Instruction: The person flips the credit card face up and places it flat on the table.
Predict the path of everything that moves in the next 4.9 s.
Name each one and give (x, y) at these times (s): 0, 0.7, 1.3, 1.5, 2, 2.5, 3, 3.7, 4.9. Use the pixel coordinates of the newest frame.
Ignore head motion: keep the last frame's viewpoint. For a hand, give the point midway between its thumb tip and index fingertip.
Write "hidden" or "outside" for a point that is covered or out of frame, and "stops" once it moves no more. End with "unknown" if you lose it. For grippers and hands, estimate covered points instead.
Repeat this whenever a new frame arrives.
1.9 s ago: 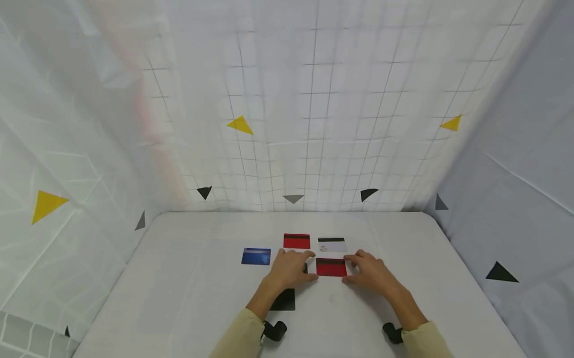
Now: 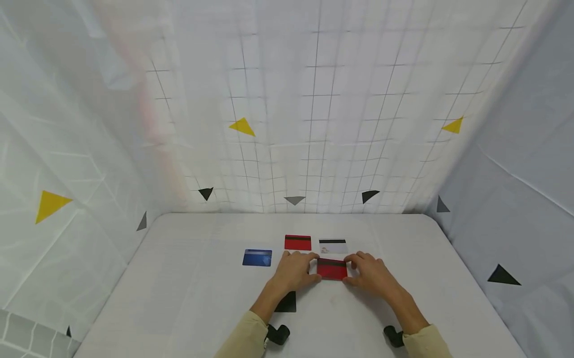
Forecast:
right hand: (351, 273) (352, 270) (346, 267) (343, 265) (338, 259) (335, 256) (333, 263) (333, 267) (343, 270)

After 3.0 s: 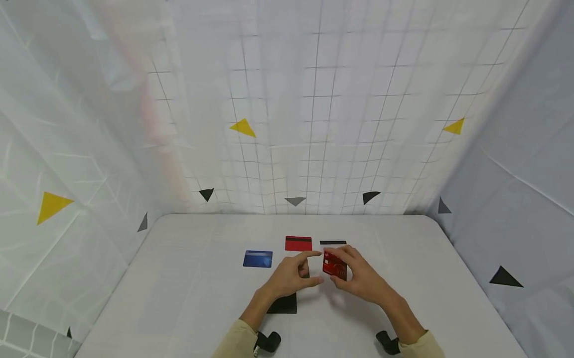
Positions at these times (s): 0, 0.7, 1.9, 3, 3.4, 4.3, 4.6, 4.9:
dark red VIP card: (335, 265) (335, 267) (337, 270) (337, 274) (338, 277) (337, 284) stops
left hand: (329, 268) (329, 270) (329, 270) (330, 274) (330, 278) (330, 285) stops
right hand: (334, 264) (333, 268) (344, 271) (354, 276) (355, 280) (353, 288) stops

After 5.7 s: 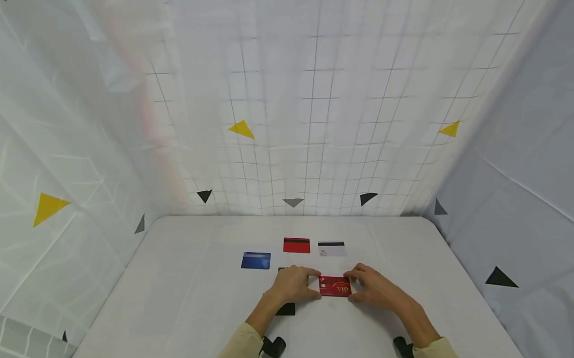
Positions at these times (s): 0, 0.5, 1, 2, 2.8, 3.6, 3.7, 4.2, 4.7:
left hand: (327, 286) (327, 286) (329, 284) (325, 262) (326, 249) (327, 250) stops
right hand: (351, 289) (351, 289) (351, 287) (350, 264) (349, 250) (349, 251) stops

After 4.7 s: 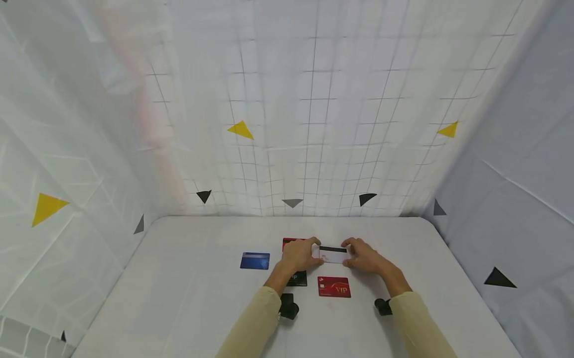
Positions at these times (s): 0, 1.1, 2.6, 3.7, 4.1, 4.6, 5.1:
right hand: (348, 256) (346, 260) (338, 250) (338, 256) (338, 258) (342, 258) (346, 257)

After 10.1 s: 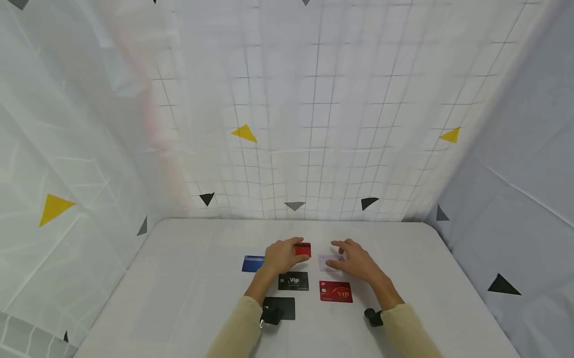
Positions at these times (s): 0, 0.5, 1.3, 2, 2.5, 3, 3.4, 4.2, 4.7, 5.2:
left hand: (311, 249) (290, 251) (293, 251) (293, 252) (294, 254) (294, 255) (295, 254) (300, 254) (302, 255) (303, 258)
right hand: (335, 254) (324, 255) (316, 255) (315, 254) (315, 258) (315, 258) (315, 256) (318, 253) (317, 250) (314, 249)

